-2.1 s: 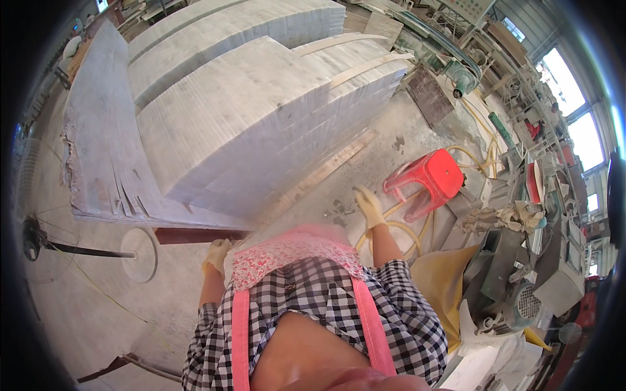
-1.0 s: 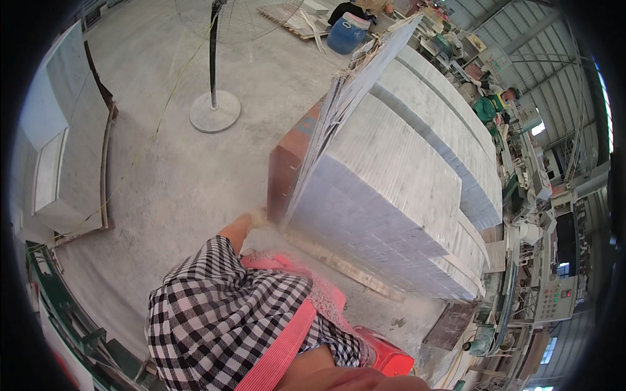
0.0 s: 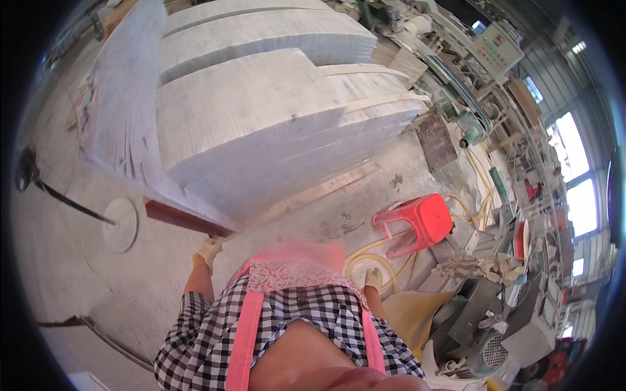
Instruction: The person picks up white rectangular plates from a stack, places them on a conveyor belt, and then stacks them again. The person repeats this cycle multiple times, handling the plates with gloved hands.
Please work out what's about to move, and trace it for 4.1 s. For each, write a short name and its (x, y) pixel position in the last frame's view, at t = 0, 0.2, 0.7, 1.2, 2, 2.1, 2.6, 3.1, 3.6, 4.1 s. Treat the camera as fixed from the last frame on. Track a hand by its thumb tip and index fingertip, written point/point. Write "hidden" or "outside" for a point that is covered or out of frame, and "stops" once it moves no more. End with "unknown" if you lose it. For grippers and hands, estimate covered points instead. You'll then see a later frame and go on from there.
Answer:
left hand: (222, 241)/(220, 245) (224, 239)/(222, 246) (226, 242)/(224, 246) (220, 250)/(218, 254) (268, 225)/(264, 226) (285, 225)/(281, 220) (305, 221)/(307, 224) (300, 202)/(302, 204) (288, 171)/(292, 181) (286, 147)/(284, 151)
right hand: (367, 270)/(371, 269) (365, 269)/(371, 266) (362, 264)/(366, 262) (357, 259)/(358, 258) (383, 288)/(379, 289) (381, 297)/(379, 299) (377, 327)/(375, 329) (386, 289)/(387, 291) (405, 227)/(405, 226) (395, 221)/(399, 221)

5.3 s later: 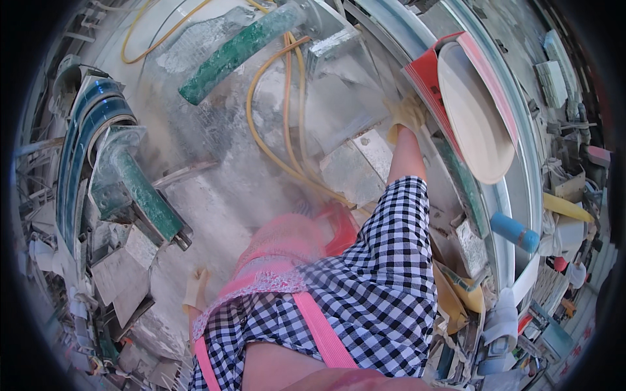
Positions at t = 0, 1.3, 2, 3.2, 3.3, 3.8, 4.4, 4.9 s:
long thin white spacer strip: hidden (116, 334) (110, 368) (85, 374) (81, 370) (80, 362) (55, 329) (63, 337)
long thin white spacer strip: hidden (114, 315) (104, 358) hidden hidden (66, 350) hidden (49, 309)
left hand: (204, 269)/(206, 269) (118, 343)/(117, 330) (113, 364)/(115, 356) (80, 372)/(78, 365) unknown
right hand: (384, 103)/(410, 93) (129, 322)/(132, 317) (101, 350)/(103, 346) (68, 350)/(63, 339) unknown

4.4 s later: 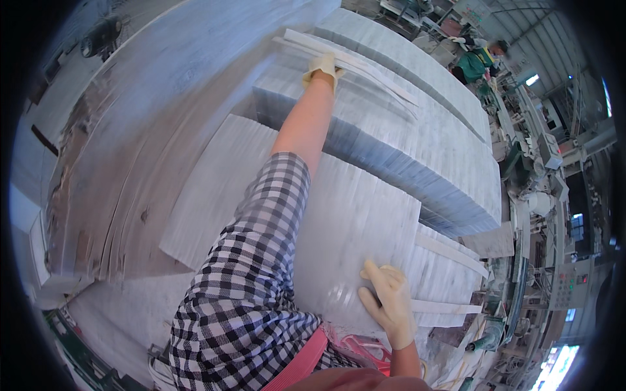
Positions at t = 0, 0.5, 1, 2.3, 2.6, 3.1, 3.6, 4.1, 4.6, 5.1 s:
long thin white spacer strip: (350, 71) (344, 85) (333, 98) (333, 98) (333, 98) (333, 98) (331, 105) (338, 112) (350, 154) (350, 154)
long thin white spacer strip: (357, 61) (355, 75) (354, 78) (347, 74) (347, 74) (345, 75) (351, 90) stops
left hand: (332, 54)/(335, 56) (334, 72)/(337, 81) (343, 94)/(341, 86) (337, 82)/(333, 73) (333, 78)/(328, 75) (334, 80)/(328, 71) (307, 95)/(299, 83) (307, 101)/(301, 87) (370, 161)/(385, 157) (406, 309)/(403, 296)
right hand: (367, 289)/(370, 263) (364, 290)/(368, 264) (363, 291)/(367, 268) (357, 299)/(361, 272) (356, 301)/(359, 275) (355, 302)/(357, 277) (355, 293)/(359, 271) (356, 289)/(359, 267) (403, 317)/(418, 300) (309, 368)/(305, 368)

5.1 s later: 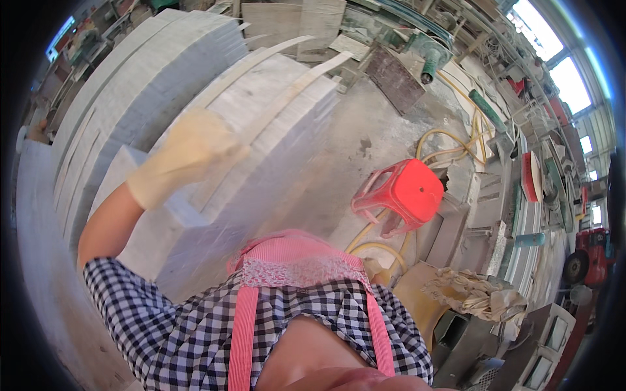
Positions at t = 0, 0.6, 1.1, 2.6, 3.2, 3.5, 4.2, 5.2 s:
left hand: (238, 153)/(220, 154) (404, 185)/(387, 197) (361, 100)/(366, 107) (343, 33)/(344, 34) (296, 17)/(300, 21) (285, 11)/(289, 15) outside/(289, 2) outside
right hand: (359, 259)/(360, 262) (388, 265)/(382, 272) (426, 207)/(421, 213) (397, 99)/(399, 107) (361, 70)/(363, 76) (355, 63)/(355, 71) (344, 55)/(347, 61) (335, 62)/(340, 72)

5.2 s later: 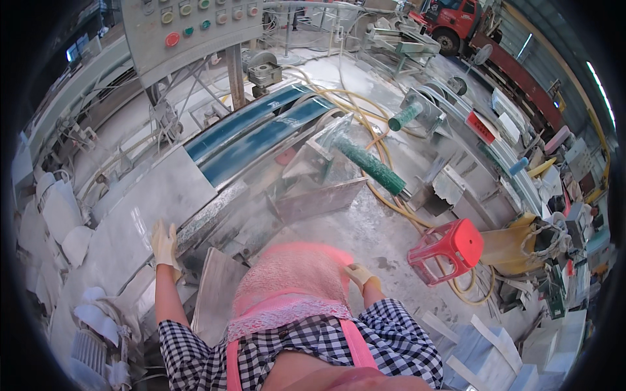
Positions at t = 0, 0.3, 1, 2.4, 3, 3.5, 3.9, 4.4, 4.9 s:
left hand: (172, 226)/(160, 220) (175, 226)/(163, 223) (175, 226)/(166, 227) (180, 214)/(170, 223) (182, 213)/(172, 222) (184, 214)/(174, 223) stops
right hand: (341, 270)/(345, 266) (358, 271)/(362, 269) (357, 262)/(358, 263) (339, 247)/(339, 250) (340, 251)/(341, 255) stops

